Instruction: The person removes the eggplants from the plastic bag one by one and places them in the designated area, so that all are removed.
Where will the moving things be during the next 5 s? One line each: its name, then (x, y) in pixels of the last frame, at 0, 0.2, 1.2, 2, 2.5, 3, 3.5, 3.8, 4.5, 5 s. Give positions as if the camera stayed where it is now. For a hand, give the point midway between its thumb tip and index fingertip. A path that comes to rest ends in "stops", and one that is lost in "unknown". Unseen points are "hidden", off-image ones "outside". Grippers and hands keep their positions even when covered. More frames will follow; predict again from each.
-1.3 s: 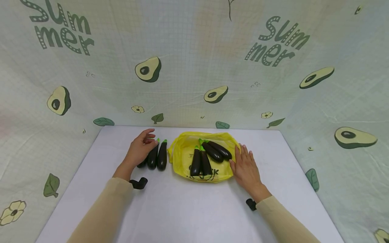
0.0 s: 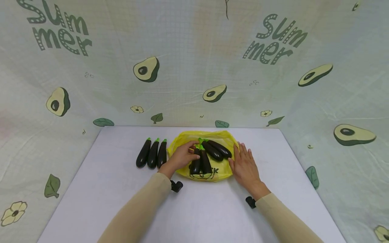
dark purple eggplant with green stem: (196, 162) (195, 162) (195, 163) (196, 156) (193, 154) (188, 154) (179, 151) (171, 150) (153, 148) (137, 145)
left hand: (200, 151) (201, 151) (200, 152) (197, 147) (192, 145) (187, 144) (178, 141) (171, 141) (151, 138) (136, 134)

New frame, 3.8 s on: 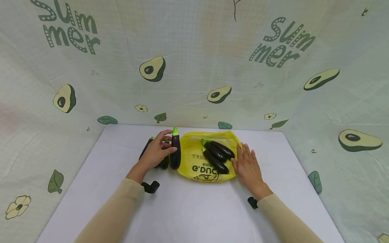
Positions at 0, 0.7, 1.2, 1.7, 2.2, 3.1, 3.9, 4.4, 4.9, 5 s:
dark purple eggplant with green stem: (175, 150) (157, 147) (141, 144) (134, 145) (135, 148) (137, 151) stops
left hand: (175, 140) (155, 137) (140, 133) (134, 134) (135, 137) (137, 140) (136, 141) (134, 138) (154, 135) (162, 137)

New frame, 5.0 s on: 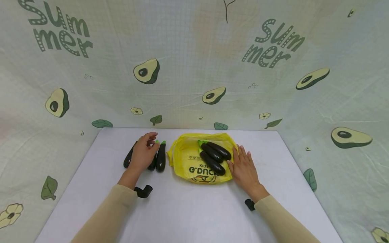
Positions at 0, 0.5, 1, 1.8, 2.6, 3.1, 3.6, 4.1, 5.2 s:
dark purple eggplant with green stem: (212, 163) (212, 163) (213, 165) (211, 164) (207, 159) (207, 159) (204, 157) (201, 157) (195, 155)
left hand: (157, 139) (193, 149) (208, 153) (211, 157) (207, 152) (207, 152) (204, 150) (201, 148) (194, 146)

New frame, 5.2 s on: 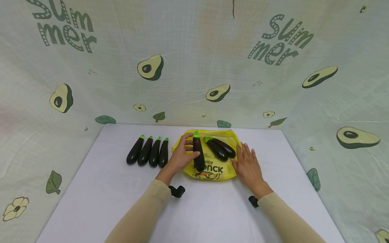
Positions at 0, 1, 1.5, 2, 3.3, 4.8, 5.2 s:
dark purple eggplant with green stem: (198, 153) (178, 155) (161, 174) (153, 186) (150, 187) (153, 179) (153, 179)
left hand: (198, 144) (178, 147) (161, 164) (155, 176) (152, 177) (206, 148) (207, 146)

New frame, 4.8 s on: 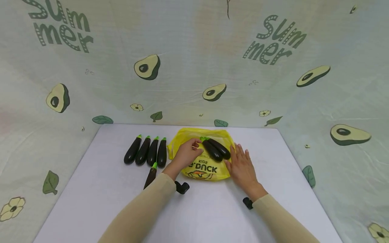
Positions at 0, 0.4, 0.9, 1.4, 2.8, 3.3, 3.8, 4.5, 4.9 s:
dark purple eggplant with green stem: (212, 151) (212, 151) (210, 152) (211, 153) (209, 154) (208, 151) (203, 148) (192, 146) (179, 148)
left hand: (203, 147) (204, 145) (208, 142) (210, 144) (211, 145) (209, 141) (204, 138) (193, 136) (180, 137)

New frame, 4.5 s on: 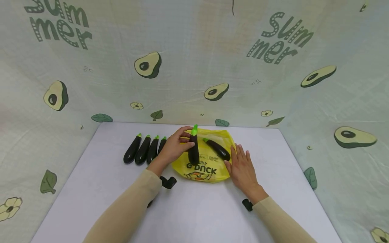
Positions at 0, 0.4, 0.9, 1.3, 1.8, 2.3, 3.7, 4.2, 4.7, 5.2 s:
dark purple eggplant with green stem: (193, 147) (179, 149) (148, 158) (133, 172) (131, 185) (134, 186) stops
left hand: (194, 136) (181, 138) (150, 144) (137, 157) (137, 170) (139, 173) (137, 171) (140, 161) (156, 153) (188, 148)

